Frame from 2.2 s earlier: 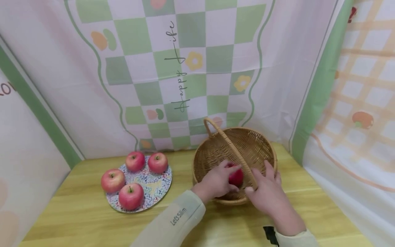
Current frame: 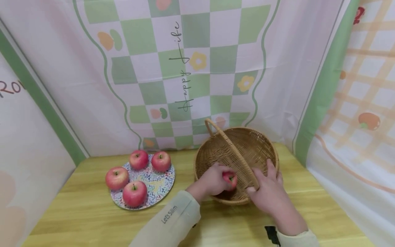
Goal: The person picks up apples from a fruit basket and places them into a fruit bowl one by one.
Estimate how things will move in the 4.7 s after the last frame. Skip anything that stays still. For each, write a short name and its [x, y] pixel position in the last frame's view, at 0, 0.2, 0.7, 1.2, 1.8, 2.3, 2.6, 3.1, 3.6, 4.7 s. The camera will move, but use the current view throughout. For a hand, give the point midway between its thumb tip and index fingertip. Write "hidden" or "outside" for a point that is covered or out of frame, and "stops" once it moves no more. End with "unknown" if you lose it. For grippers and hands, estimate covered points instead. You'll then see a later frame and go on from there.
red apple: [228, 181] [231, 180] [234, 180] [221, 181] [189, 188] [168, 183] [165, 181] stops
left hand: [243, 179] [246, 177] [248, 175] [233, 178] [201, 184] [178, 176] [175, 174] [169, 172] [171, 172] [173, 172]

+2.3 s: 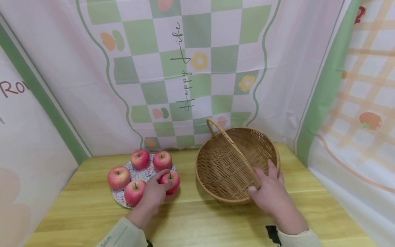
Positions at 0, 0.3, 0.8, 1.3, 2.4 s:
left hand: [180, 175] [176, 173] [170, 172] [172, 172] [174, 171]

